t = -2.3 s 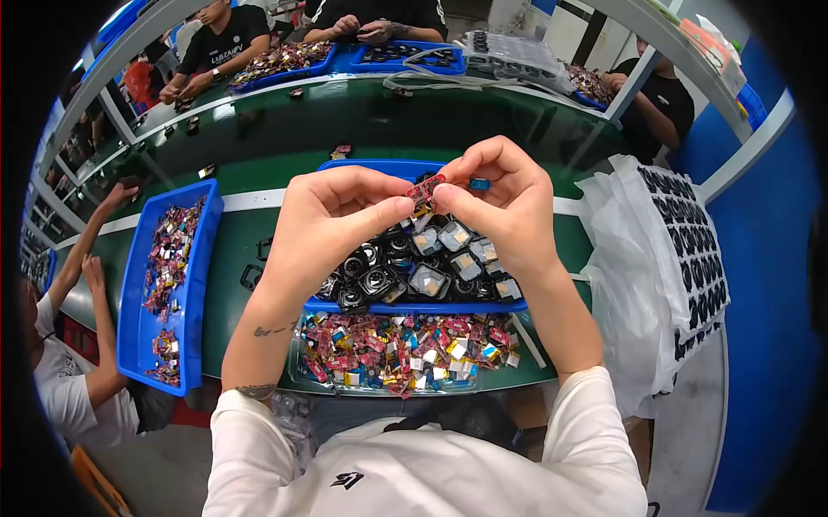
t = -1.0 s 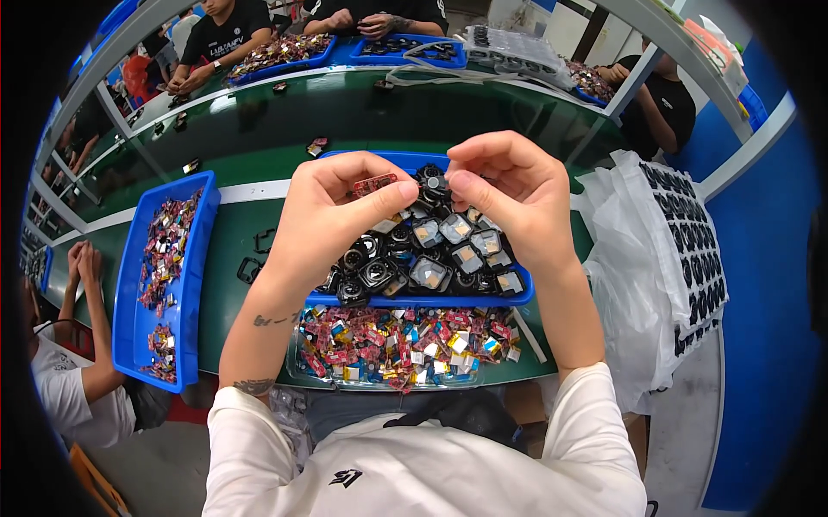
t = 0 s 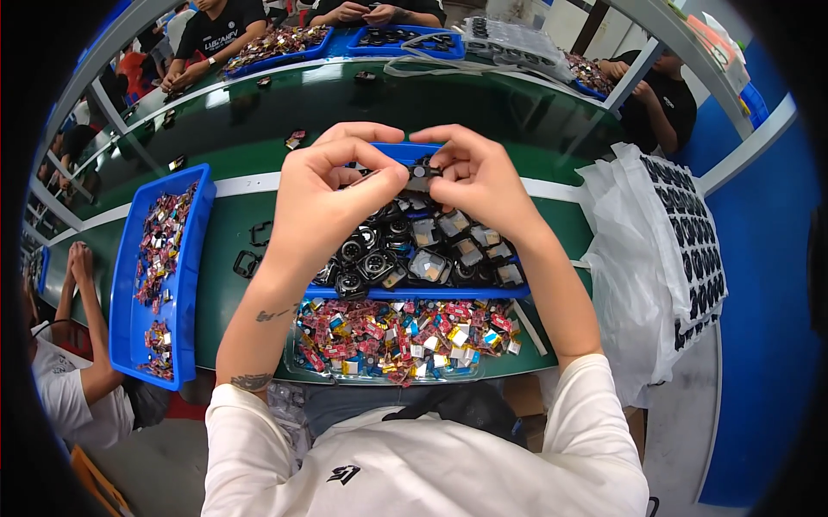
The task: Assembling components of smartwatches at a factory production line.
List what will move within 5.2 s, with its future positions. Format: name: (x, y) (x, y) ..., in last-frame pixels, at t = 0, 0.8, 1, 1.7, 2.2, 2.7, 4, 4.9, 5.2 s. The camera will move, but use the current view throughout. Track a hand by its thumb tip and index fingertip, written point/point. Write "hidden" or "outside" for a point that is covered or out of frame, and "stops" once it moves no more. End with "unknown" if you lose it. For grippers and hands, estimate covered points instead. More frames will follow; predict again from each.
red circuit board with battery: (362, 174) (369, 180) (369, 180) (411, 155) (427, 165) (435, 155) (383, 134) stops
black smartwatch case back: (420, 174) (418, 171) (418, 173) (444, 158) (446, 160) (454, 153) (384, 137) stops
left hand: (399, 174)/(398, 177) (400, 170)/(401, 168) (399, 167)/(403, 165) (402, 167)/(397, 159) (417, 177)/(413, 167) (422, 150)/(413, 143) (393, 343)/(390, 326) (426, 162)/(433, 163) (441, 184)/(447, 174)
right hand: (433, 184)/(417, 145) (421, 172)/(412, 145) (422, 170)/(412, 148) (448, 145)/(450, 123) (441, 166)/(450, 145) (467, 142)/(476, 132) (450, 259)/(422, 240) (449, 223)/(436, 180) (448, 201)/(441, 141)

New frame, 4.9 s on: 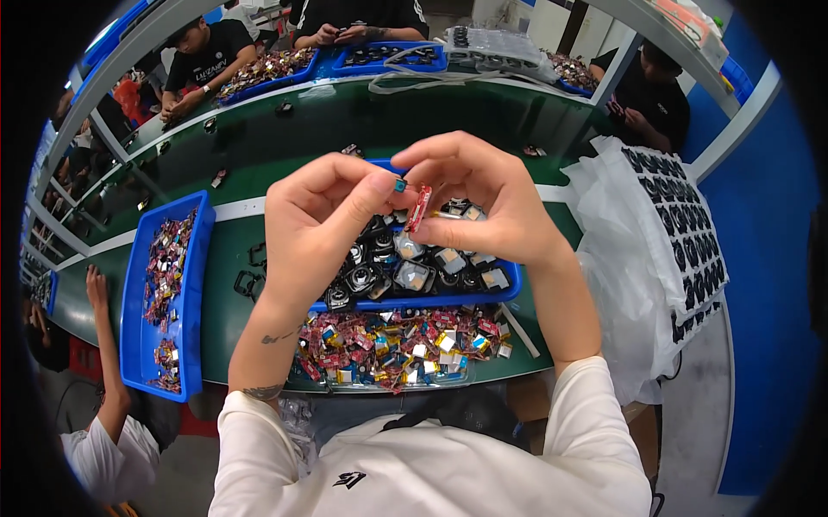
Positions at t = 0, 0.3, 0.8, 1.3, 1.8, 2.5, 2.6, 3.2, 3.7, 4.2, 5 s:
red circuit board with battery: (418, 208) (408, 183) (376, 187) (374, 196) (370, 198) (337, 199) (336, 198) (339, 198) (323, 186) (320, 191) (338, 195)
black smartwatch case back: hidden hidden hidden hidden hidden hidden hidden hidden (412, 198) (397, 194) (380, 189)
left hand: (384, 177)/(394, 177) (401, 196)/(409, 186) (383, 201)/(387, 191) (377, 205)/(375, 206) (378, 208)/(379, 189) (392, 207)/(380, 199) (393, 206)/(384, 204) (387, 206)/(385, 205) (371, 185)/(374, 182) (375, 192)/(373, 195) (379, 192)/(378, 188)
right hand: (415, 232)/(400, 192) (414, 211)/(401, 156) (415, 201)/(411, 186) (417, 207)/(427, 200) (410, 217)/(415, 207) (413, 197)/(410, 188) (416, 193)/(417, 193) (409, 190)/(408, 197) (436, 203)/(419, 184) (412, 197)/(406, 187) (399, 193)/(388, 176)

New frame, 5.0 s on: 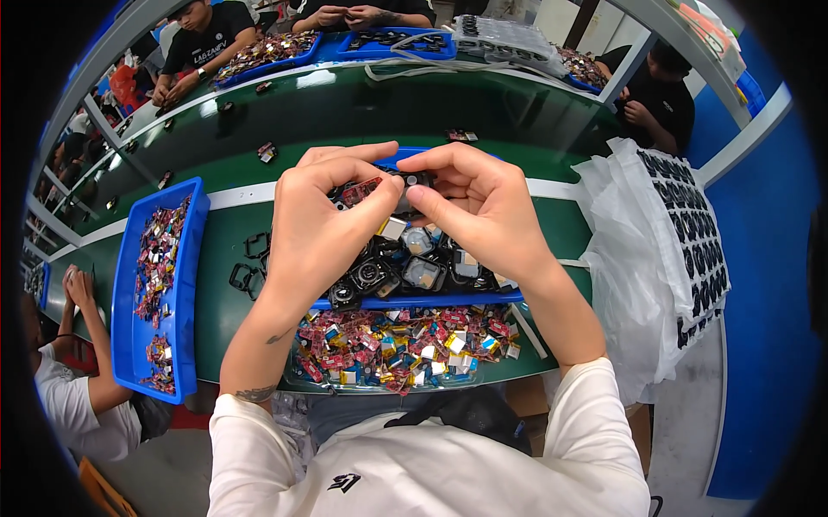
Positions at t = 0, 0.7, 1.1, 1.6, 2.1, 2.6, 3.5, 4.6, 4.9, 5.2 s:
red circuit board with battery: (361, 193) (426, 182) (419, 180) (479, 124) hidden hidden (521, 154) stops
black smartwatch case back: (411, 189) (439, 173) (438, 172) (483, 118) hidden hidden (519, 155) stops
red circuit board with battery: hidden hidden hidden hidden hidden hidden hidden (414, 204) (407, 197) (386, 210)
left hand: (394, 186)/(392, 182) (408, 194)/(401, 190) (410, 179)/(402, 179) (356, 136)/(355, 144) (322, 131)/(346, 146) (338, 133)/(350, 137) (364, 152)/(380, 154) (408, 212)/(398, 189) (395, 206)/(389, 194) (419, 217)/(413, 210)
right hand: (417, 188)/(404, 169) (439, 165)/(444, 149) (434, 176)/(443, 161) (489, 115)/(483, 103) (565, 149)/(566, 152) (532, 136)/(529, 107) (376, 345)/(385, 329) (437, 205)/(436, 193) (447, 191)/(449, 187) (437, 198)/(440, 197)

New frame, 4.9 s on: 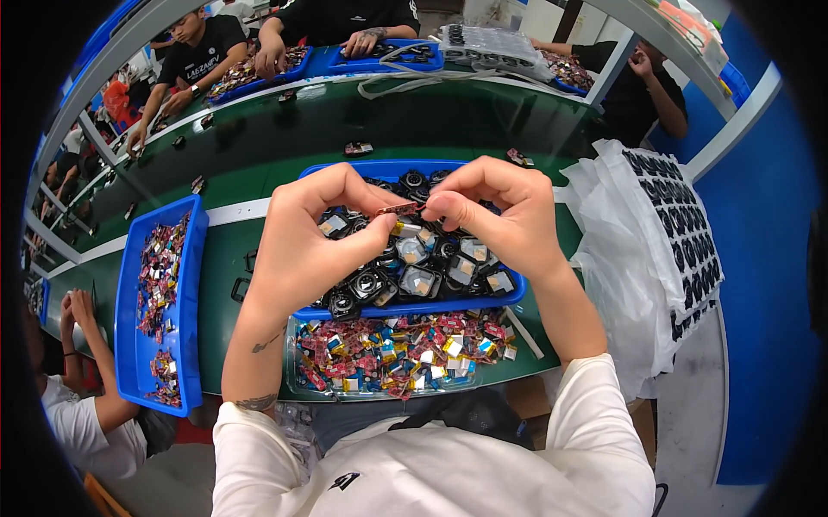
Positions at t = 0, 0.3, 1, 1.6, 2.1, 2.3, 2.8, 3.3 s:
red circuit board with battery: (400, 209) (381, 222) (374, 216) (367, 217) (335, 198) (339, 206) (362, 212) (355, 210)
black smartwatch case back: hidden hidden hidden hidden (421, 234) (405, 211) stops
left hand: (389, 219)/(383, 208) (412, 229)/(406, 221) (412, 222)/(410, 214) (405, 224)/(404, 218) (375, 200)/(371, 197) (378, 206)/(371, 207) (391, 210)/(388, 203) (387, 208)/(385, 205)
right hand: (437, 202)/(439, 198) (428, 209)/(431, 208) (444, 192)/(445, 223) (438, 176)/(442, 184) (411, 246)/(417, 229) (403, 221)/(399, 206) (402, 216)/(387, 194) (401, 216)/(385, 195)

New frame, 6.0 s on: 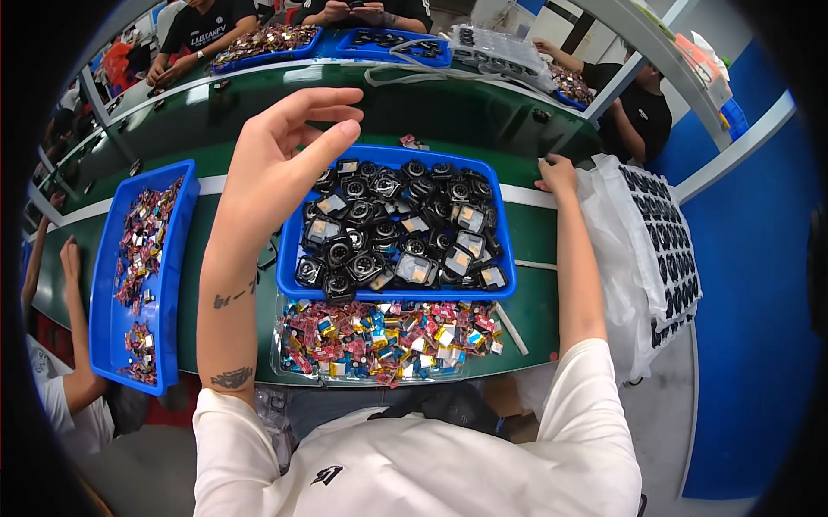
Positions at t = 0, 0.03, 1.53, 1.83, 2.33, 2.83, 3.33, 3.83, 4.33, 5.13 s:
left hand: (355, 127)/(354, 94) (358, 125)/(359, 95) (442, 276)/(533, 319) (512, 272)/(500, 357) (438, 155)/(507, 227) (484, 262)/(488, 269) (482, 308)/(464, 307) (408, 428)/(382, 398) (391, 442)/(371, 415) (375, 324)/(378, 312)
right hand: (539, 160)/(545, 152) (536, 158)/(543, 147) (441, 431)/(388, 443) (401, 434)/(335, 450) (433, 390)/(400, 338) (392, 429)/(335, 340) (396, 382)/(356, 345) (415, 434)/(373, 433) (408, 438)/(404, 430) (421, 279)/(419, 268)

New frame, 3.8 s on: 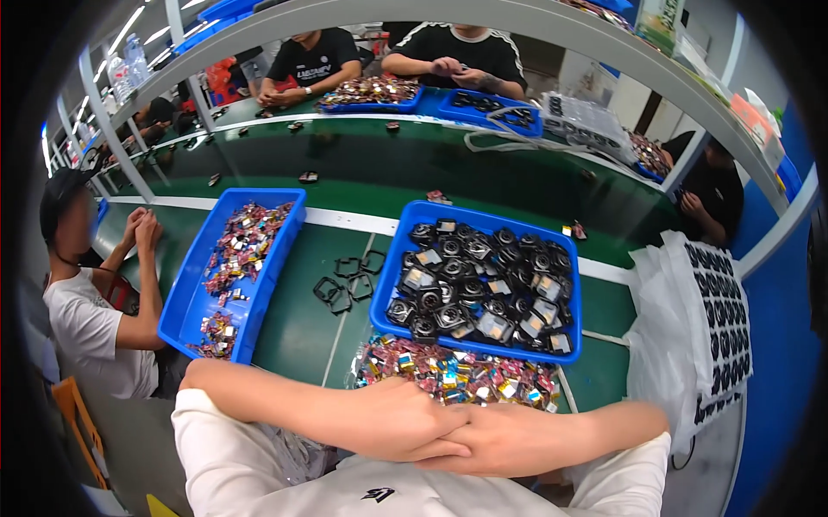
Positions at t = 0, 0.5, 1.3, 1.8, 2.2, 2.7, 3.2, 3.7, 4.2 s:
red circuit board with battery: hidden hidden hidden (503, 338) (496, 344) (493, 341) (501, 223) (490, 268) (482, 259)
left hand: (459, 457)/(444, 428) (439, 469)/(428, 442) (453, 367)/(458, 357) (478, 348)/(480, 343) (484, 355)/(479, 324) (473, 351)/(493, 342) (511, 254)/(513, 239) (505, 277)/(509, 266) (510, 275)/(506, 274)
right hand: (463, 465)/(426, 456) (455, 470)/(453, 462) (501, 335)/(502, 325) (501, 356)/(501, 336) (497, 345)/(495, 332) (507, 338)/(505, 300) (535, 255)/(540, 237) (541, 271)/(542, 274) (532, 255)/(527, 265)

